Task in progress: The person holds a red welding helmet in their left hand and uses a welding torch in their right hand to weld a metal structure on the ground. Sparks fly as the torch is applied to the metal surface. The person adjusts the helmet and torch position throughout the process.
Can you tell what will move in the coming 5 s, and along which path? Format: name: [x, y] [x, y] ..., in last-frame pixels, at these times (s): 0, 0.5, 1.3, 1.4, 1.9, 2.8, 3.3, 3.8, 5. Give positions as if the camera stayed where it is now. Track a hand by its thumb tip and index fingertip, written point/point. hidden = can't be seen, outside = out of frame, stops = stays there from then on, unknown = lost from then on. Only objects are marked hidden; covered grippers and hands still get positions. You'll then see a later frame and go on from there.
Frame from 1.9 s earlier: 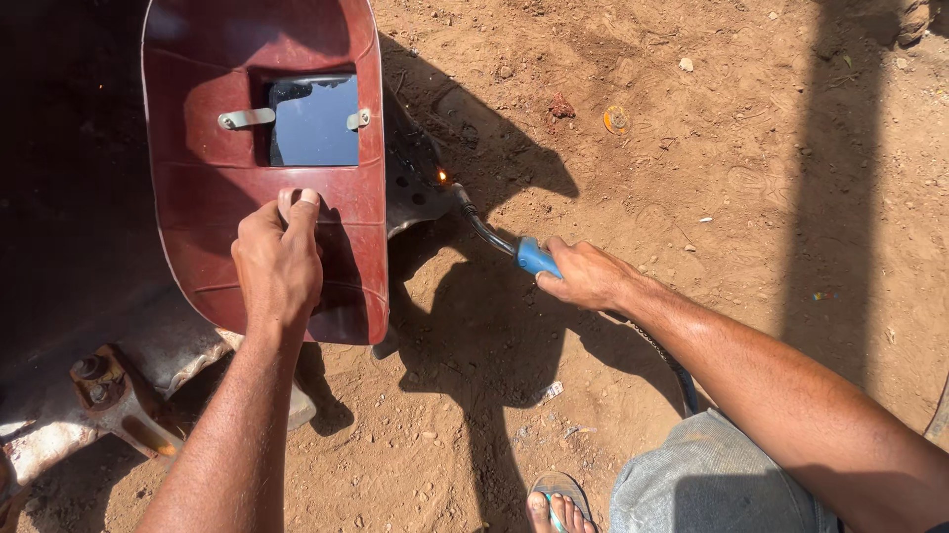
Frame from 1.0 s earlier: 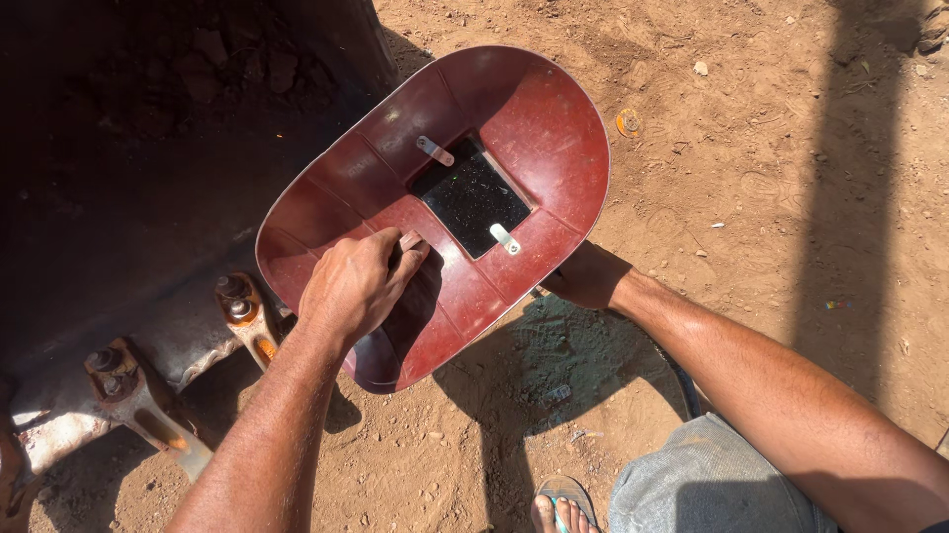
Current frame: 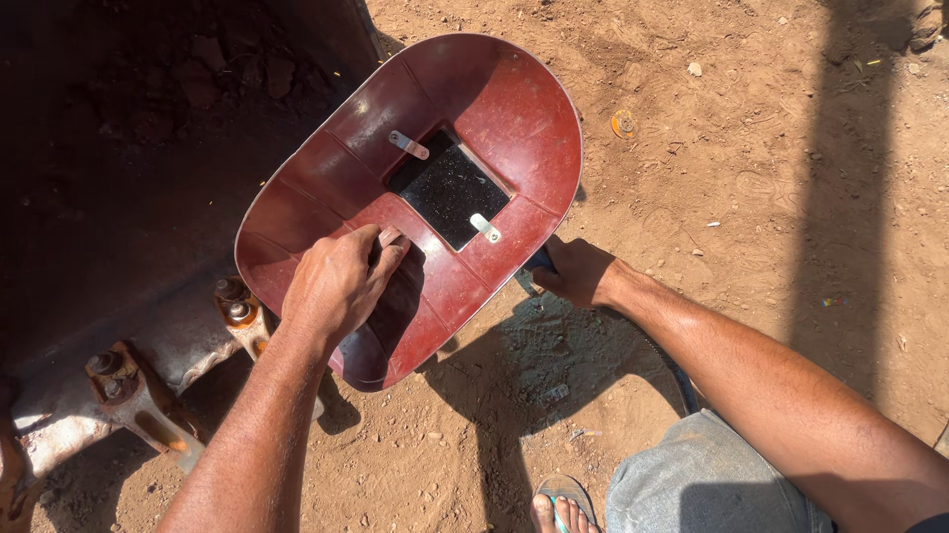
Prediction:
red welding helmet: [411, 209] [286, 150] [257, 146] [261, 147] [267, 153] [428, 204] [426, 205] [420, 200] [381, 180]
blue-handled welding torch: [540, 262] [546, 261] [537, 244] [530, 245] [527, 241] hidden hidden hidden [518, 246]
left hand: [403, 243]/[380, 259] [322, 187]/[318, 229] [299, 179]/[310, 231] [301, 181]/[313, 232] [306, 191]/[311, 243] [413, 249]/[389, 255] [410, 251]/[387, 255] [408, 246]/[384, 248] [378, 228]/[359, 243]
right hand: [537, 273]/[549, 248] [554, 273]/[560, 261] [539, 255]/[541, 237] [536, 258]/[545, 237] [532, 256]/[542, 229] [512, 258]/[506, 243] [504, 249]/[500, 241] [520, 259]/[512, 248] [520, 259]/[532, 242]

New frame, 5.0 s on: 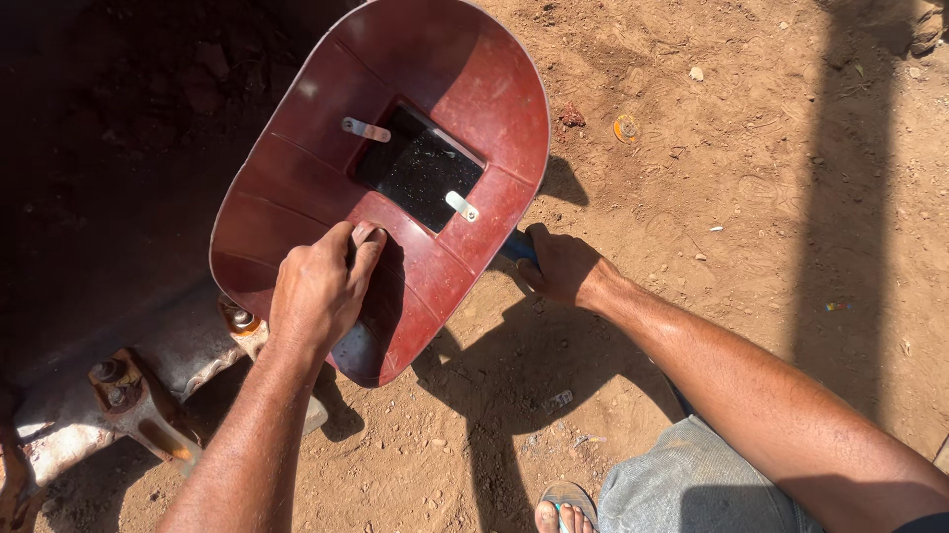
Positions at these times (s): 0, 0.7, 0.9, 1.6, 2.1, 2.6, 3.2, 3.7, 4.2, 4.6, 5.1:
red welding helmet: [383, 187] [423, 218] [424, 217] [422, 220] [422, 219] [408, 206] [267, 159] [407, 206] [420, 217] stops
blue-handled welding torch: [520, 250] hidden hidden hidden hidden [535, 269] [528, 258] [537, 275] hidden hidden hidden
left hand: [380, 234]/[361, 249] [409, 258]/[382, 266] [409, 258]/[384, 267] [410, 259]/[384, 266] [408, 259]/[384, 266] [397, 246]/[374, 255] [307, 200]/[310, 247] [396, 250]/[368, 259] [405, 259]/[376, 265] stops
right hand: [522, 264]/[534, 247] [514, 268]/[506, 257] [516, 269]/[504, 254] [517, 269]/[502, 255] [518, 271]/[502, 256] [529, 270]/[537, 260] [540, 276]/[551, 247] [526, 272]/[536, 263] [519, 274]/[504, 259] [518, 275]/[502, 258] [523, 276]/[522, 259]

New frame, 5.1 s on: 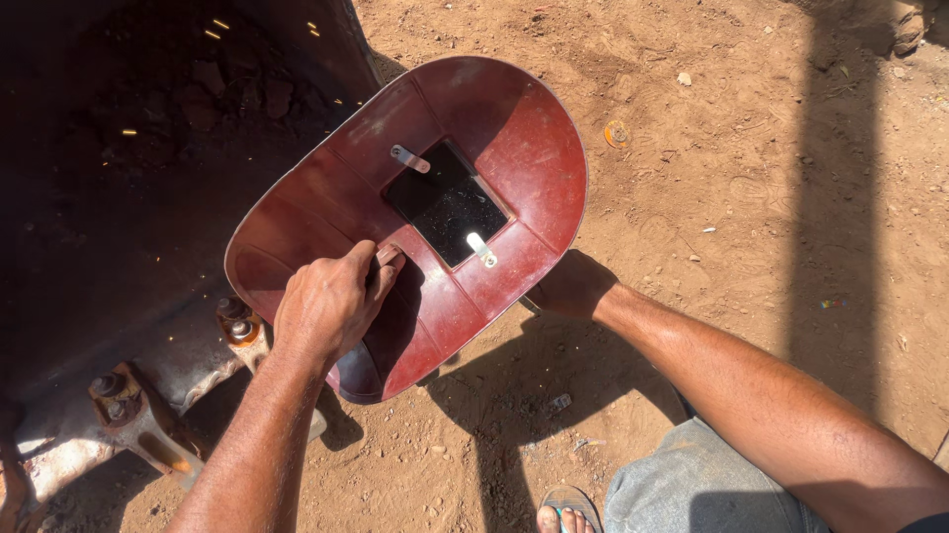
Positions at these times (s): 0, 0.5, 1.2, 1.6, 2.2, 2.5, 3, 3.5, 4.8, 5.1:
red welding helmet: [408, 227] [250, 172] [363, 199] [410, 233] [407, 233] [407, 234] [407, 232] [361, 191] [417, 227] [416, 227]
left hand: [393, 265]/[365, 275] [295, 209]/[297, 253] [367, 244]/[343, 261] [398, 267]/[370, 274] [396, 268]/[369, 277] [396, 268]/[367, 276] [397, 267]/[368, 278] [360, 236]/[343, 250] [399, 268]/[373, 273] [401, 268]/[374, 276]
right hand: [513, 280]/[511, 264] [528, 283]/[542, 258] [525, 282]/[538, 257] [514, 282]/[497, 268] [515, 287]/[503, 273] [516, 286]/[501, 272] [519, 282]/[511, 272] [531, 284]/[543, 259] [513, 284]/[509, 275] [515, 283]/[498, 267]

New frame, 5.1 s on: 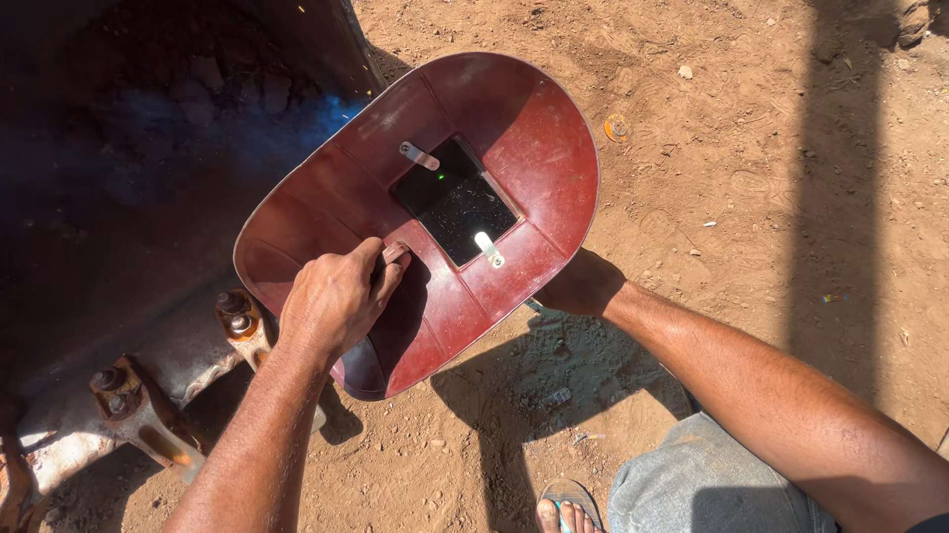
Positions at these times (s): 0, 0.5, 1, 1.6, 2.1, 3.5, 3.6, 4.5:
red welding helmet: [417, 224] [417, 229] [413, 226] [287, 166] [287, 168] [409, 219] [395, 214] [350, 187]
blue-handled welding torch: hidden hidden hidden [523, 265] [523, 262] [536, 281] [529, 269] [524, 261]
left hand: [402, 264]/[375, 272] [402, 264]/[375, 273] [398, 265]/[372, 271] [316, 209]/[308, 241] [315, 211]/[310, 244] [394, 259]/[368, 266] [384, 254]/[358, 263] [355, 232]/[332, 253]
right hand: [516, 279]/[499, 263] [516, 280]/[498, 267] [521, 281]/[505, 266] [540, 284]/[554, 266] [545, 281]/[559, 260] [528, 278]/[531, 266] [532, 279]/[538, 254] [534, 280]/[544, 259]

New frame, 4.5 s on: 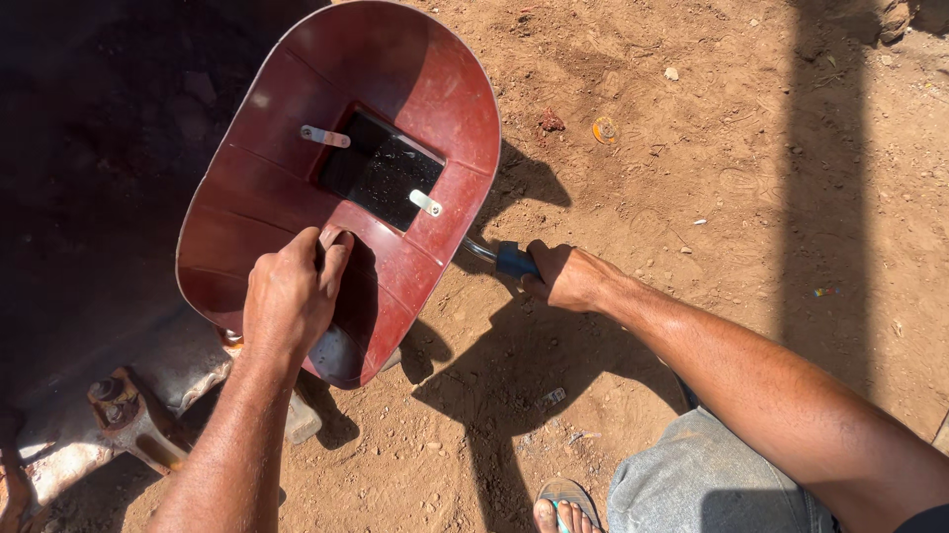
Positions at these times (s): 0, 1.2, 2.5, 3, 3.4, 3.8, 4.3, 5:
red welding helmet: [341, 192] [323, 179] [384, 217] [414, 235] [415, 237] [411, 235] [236, 179] [409, 236]
blue-handled welding torch: [517, 262] [529, 257] [555, 271] [567, 289] [567, 291] [564, 292] [552, 255] [570, 289]
left hand: [347, 237]/[325, 258] [331, 226]/[316, 242] [374, 254]/[355, 265] [400, 266]/[376, 278] [399, 269]/[375, 279] [395, 265]/[373, 275] [280, 212]/[284, 259] [397, 266]/[374, 276]
right hand: [527, 280]/[538, 260] [528, 279]/[535, 262] [523, 240]/[539, 268] [522, 250]/[527, 265] [523, 256]/[529, 268] [518, 250]/[530, 270] [533, 241]/[539, 255] [524, 241]/[536, 264]

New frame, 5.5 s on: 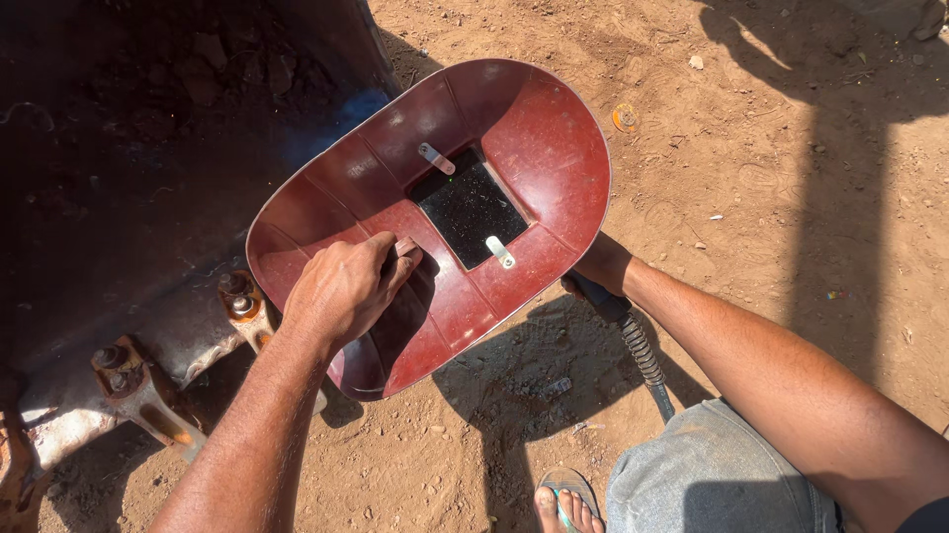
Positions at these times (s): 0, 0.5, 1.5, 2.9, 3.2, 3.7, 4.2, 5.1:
red welding helmet: [429, 225] [429, 225] [328, 162] [430, 223] [347, 163] [339, 167] [437, 223] [388, 186]
blue-handled welding torch: [584, 284] [582, 286] [564, 250] [585, 285] [569, 246] [560, 250] [583, 282] [561, 253]
left hand: [416, 255]/[390, 263] [417, 255]/[389, 264] [346, 200]/[332, 229] [414, 255]/[388, 258] [360, 202]/[347, 228] [356, 206]/[341, 237] [425, 252]/[399, 266] [385, 223]/[362, 243]

